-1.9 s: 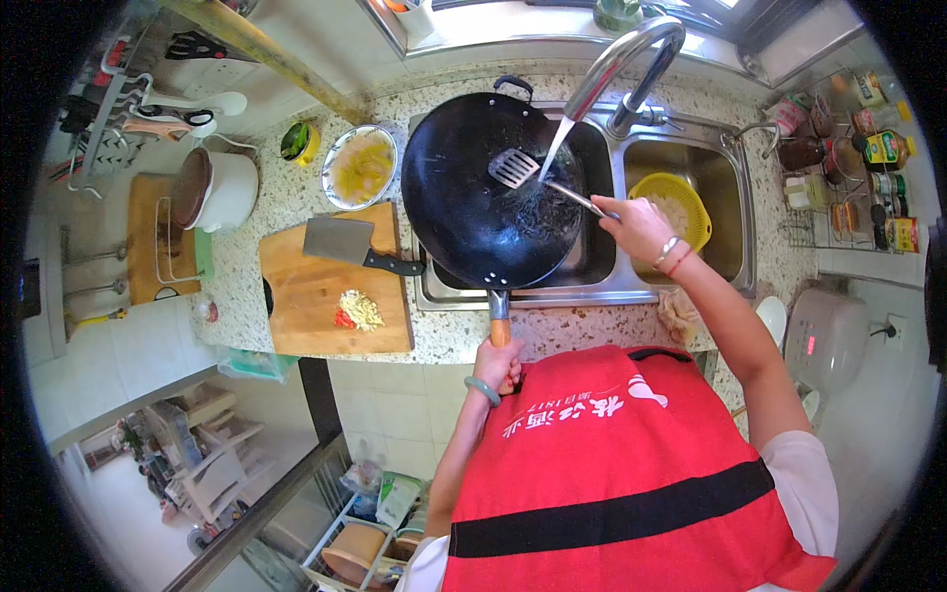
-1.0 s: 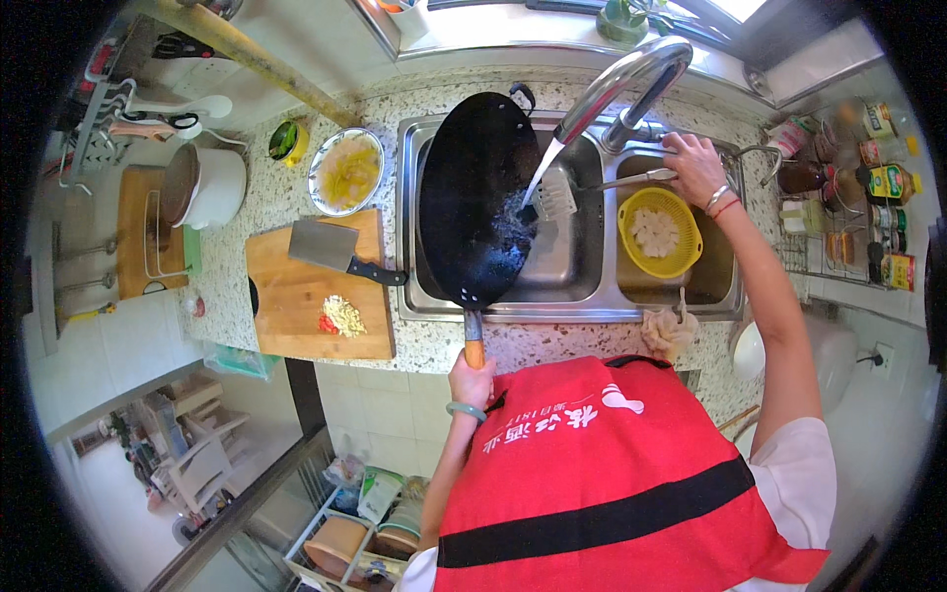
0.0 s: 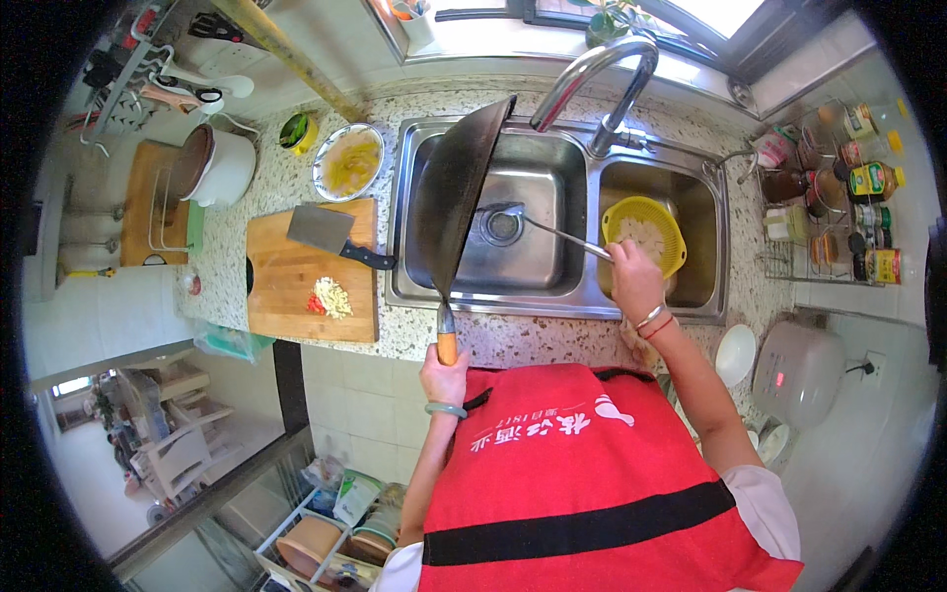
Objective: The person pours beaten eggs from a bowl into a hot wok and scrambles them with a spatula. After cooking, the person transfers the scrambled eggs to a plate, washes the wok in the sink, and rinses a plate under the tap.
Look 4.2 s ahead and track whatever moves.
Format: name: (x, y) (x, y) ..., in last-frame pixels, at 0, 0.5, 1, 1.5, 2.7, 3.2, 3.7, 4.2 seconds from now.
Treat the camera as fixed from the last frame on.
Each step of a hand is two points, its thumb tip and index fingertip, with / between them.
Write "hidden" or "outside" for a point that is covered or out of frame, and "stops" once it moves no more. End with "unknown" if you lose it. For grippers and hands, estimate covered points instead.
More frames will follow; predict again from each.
black wok with wooden handle: (456, 200) (440, 197) (422, 243) (661, 468) (721, 543) (720, 539) (719, 529) (719, 529)
slotted metal spatula: (559, 234) (531, 261) (516, 328) (627, 500) (684, 557) (684, 553) stops
round stove knob: hidden hidden hidden (648, 568) (648, 568) (648, 568) (642, 552) (641, 546)
left hand: (467, 350)/(449, 354) (433, 347)/(418, 350) (420, 392)/(410, 391) (524, 526)/(522, 525) (659, 562)/(657, 557) (666, 556)/(657, 558) (663, 527)/(652, 534) (657, 532)/(650, 537)
right hand: (613, 262)/(613, 256) (591, 313)/(589, 300) (510, 412)/(517, 392) (588, 547)/(607, 533) (658, 572)/(663, 564) (656, 576)/(652, 567) (650, 547)/(639, 552) (646, 541)/(638, 544)

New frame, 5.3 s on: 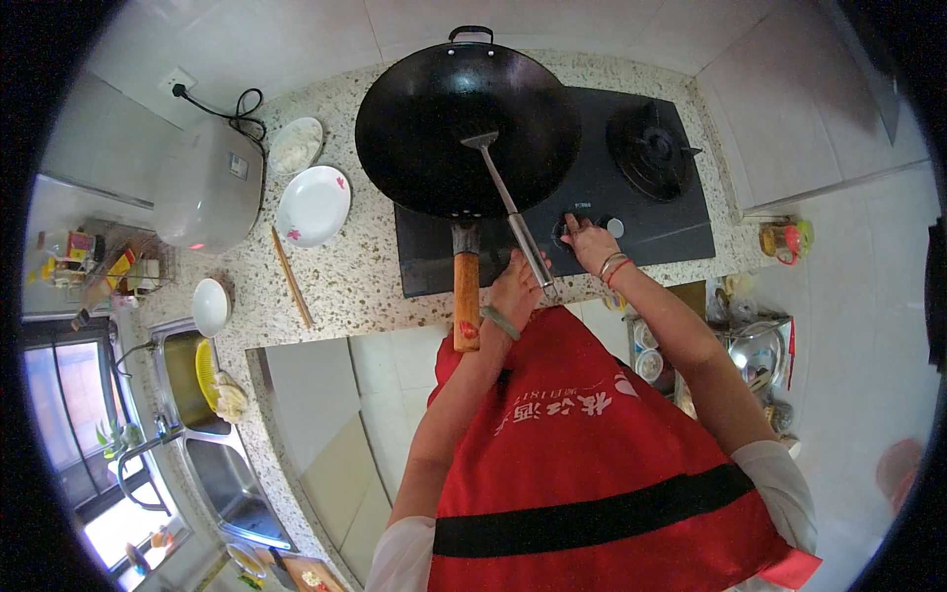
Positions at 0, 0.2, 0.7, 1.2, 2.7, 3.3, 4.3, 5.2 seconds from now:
slotted metal spatula: (505, 197) (505, 197) (516, 188) (602, 195) (592, 173) stops
left hand: (517, 251)/(533, 249) (497, 260)/(520, 254) (483, 281)/(505, 278) (509, 299)/(526, 294) (480, 411)/(521, 387) (506, 488)/(537, 464) (609, 484)/(638, 453) (671, 473)/(674, 455)
right hand: (564, 236)/(569, 216) (562, 232)/(570, 212) (538, 235)/(554, 247) (646, 252)/(654, 251) (531, 405)/(519, 380) (539, 456)/(524, 462) (641, 449)/(626, 449) (688, 454)/(675, 446)

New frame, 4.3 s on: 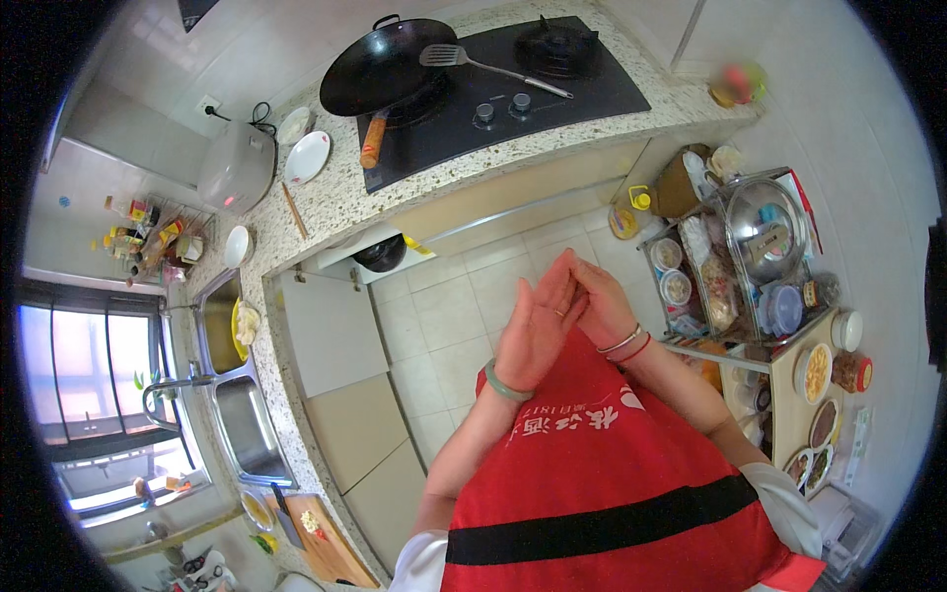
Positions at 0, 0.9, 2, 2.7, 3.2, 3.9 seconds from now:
clear jar of chili paste: (849, 370) (849, 370) (860, 371) (781, 287) (519, 349) (335, 303)
red jar lid with gold label: (863, 374) (863, 374) (871, 379) (847, 295) (560, 351) (321, 267)
left hand: (521, 279)/(570, 257) (659, 318)/(664, 303) (794, 336)/(790, 335) (722, 253)/(737, 230) (472, 339)/(500, 313) (375, 321)/(311, 324)
right hand: (579, 258)/(560, 262) (680, 296)/(662, 291) (861, 372)/(878, 376) (806, 339)/(835, 270) (554, 376)/(524, 336) (334, 289)/(315, 245)

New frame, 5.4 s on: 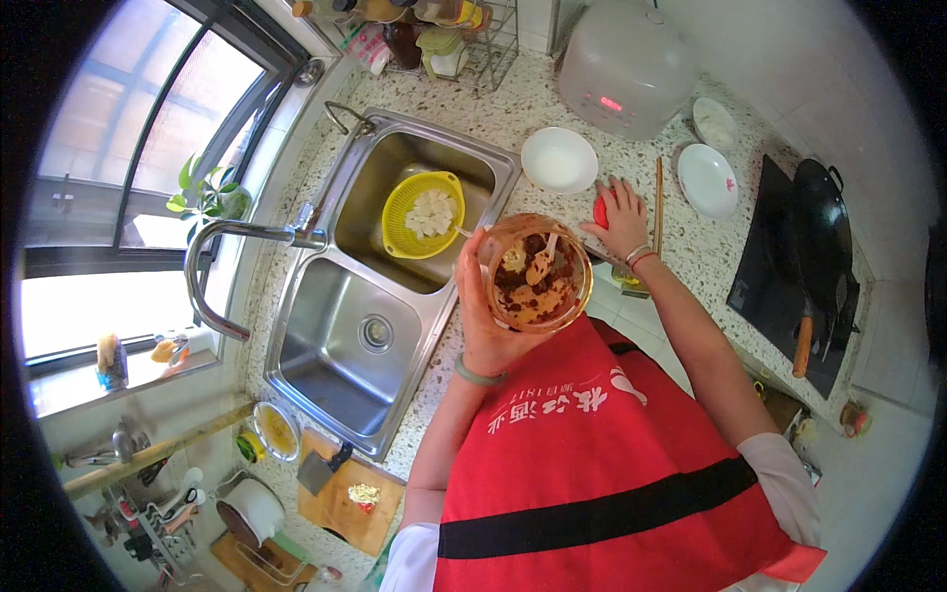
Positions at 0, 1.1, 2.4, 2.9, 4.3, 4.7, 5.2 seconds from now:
clear jar of chili paste: (531, 274) (518, 245) (503, 258) (505, 260) (516, 262) (523, 270) (513, 266)
small white plastic spoon: (546, 255) (537, 223) (524, 235) (518, 240) (529, 241) hidden hidden
left hand: (567, 319)/(476, 239) (544, 287)/(481, 208) (546, 309)/(457, 224) (547, 317)/(439, 228) (535, 318)/(470, 223) (534, 326)/(494, 224) (529, 326)/(482, 213)
right hand: (584, 223)/(603, 185) (546, 261)/(545, 257) (533, 293)/(535, 285) (528, 282)/(532, 270) (538, 305)/(540, 294) (548, 290)/(547, 279) (531, 298)/(532, 285)

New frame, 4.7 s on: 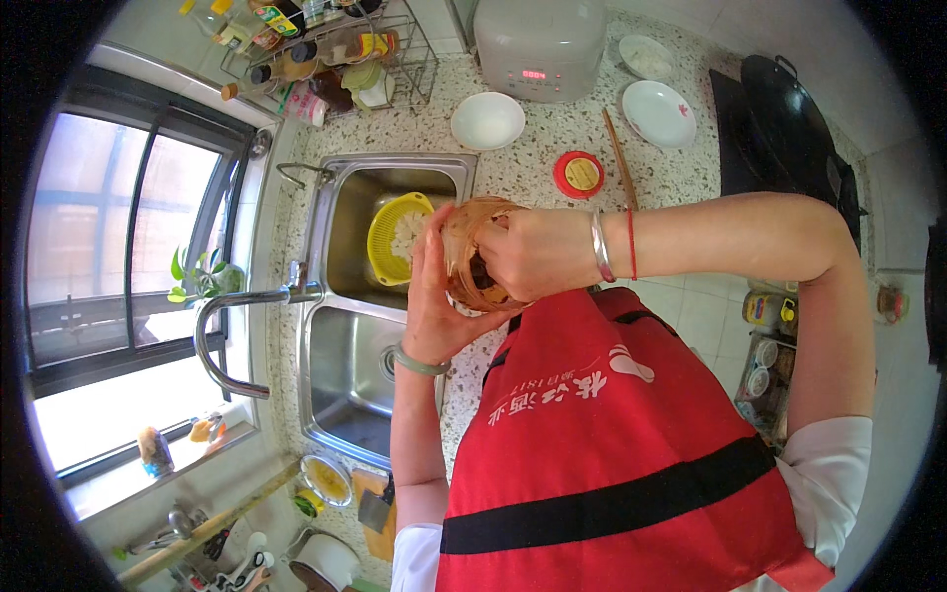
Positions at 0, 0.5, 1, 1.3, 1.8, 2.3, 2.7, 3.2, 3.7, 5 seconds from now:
clear jar of chili paste: (482, 255) (473, 254) (464, 248) (454, 245) (453, 245) (438, 234) (431, 237) (427, 233) (423, 236) (479, 245)
small white plastic spoon: hidden hidden hidden (443, 225) (448, 231) (441, 228) (434, 225) (426, 233) (416, 242) hidden
left hand: (518, 306)/(432, 219) (512, 307)/(424, 214) (505, 295)/(397, 241) (508, 297)/(384, 247) (505, 298)/(377, 250) (498, 278)/(364, 250) (488, 285)/(346, 245) (485, 273)/(337, 240) (479, 280)/(333, 238) (515, 299)/(434, 198)
right hand: (519, 267)/(516, 257) (503, 279)/(499, 266) (494, 274)/(494, 265) (470, 264)/(464, 252) (467, 274)/(458, 261) (437, 258)/(437, 247) (463, 257)/(461, 246) (445, 261)/(446, 250) (456, 284)/(459, 268) (511, 263)/(511, 256)

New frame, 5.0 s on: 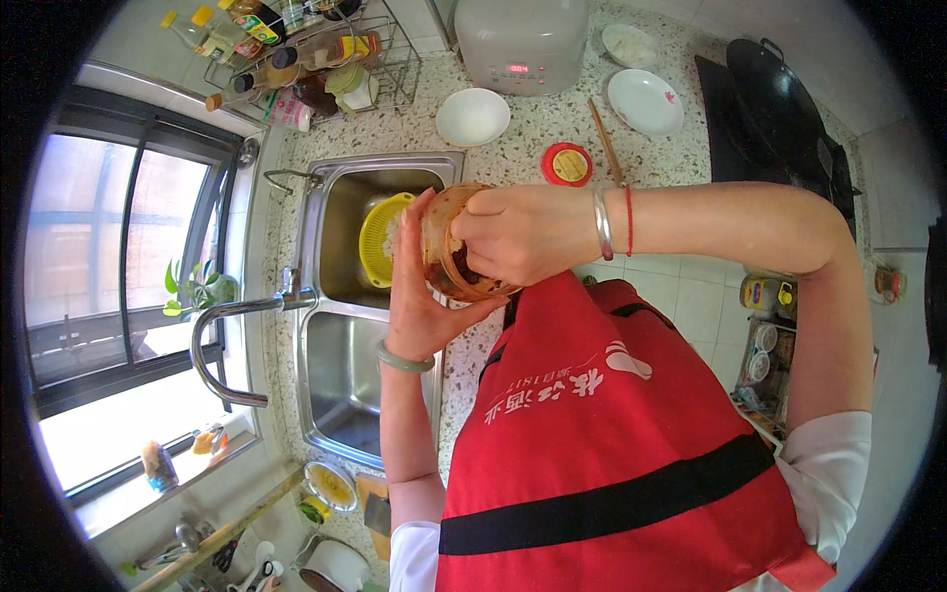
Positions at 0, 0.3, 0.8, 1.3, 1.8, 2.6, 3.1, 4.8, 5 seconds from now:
clear jar of chili paste: (465, 243) (465, 245) (458, 238) (462, 237) (456, 235) (450, 243) (433, 250) (459, 237) (461, 235)
small white plastic spoon: hidden hidden (467, 204) (469, 211) (492, 233) (451, 221) (426, 254) hidden hidden
left hand: (505, 296)/(416, 197) (494, 299)/(407, 197) (483, 282)/(394, 213) (488, 280)/(416, 205) (488, 274)/(400, 208) (494, 285)/(389, 229) (468, 289)/(360, 229) (500, 276)/(420, 254) (499, 275)/(423, 247)
right hand: (498, 260)/(499, 252) (498, 255)/(499, 245) (506, 238)/(502, 225) (510, 244)/(504, 234) (520, 260)/(519, 250) (483, 252)/(482, 248) (468, 282)/(463, 270) (486, 247)/(484, 237) (480, 246)/(482, 242)

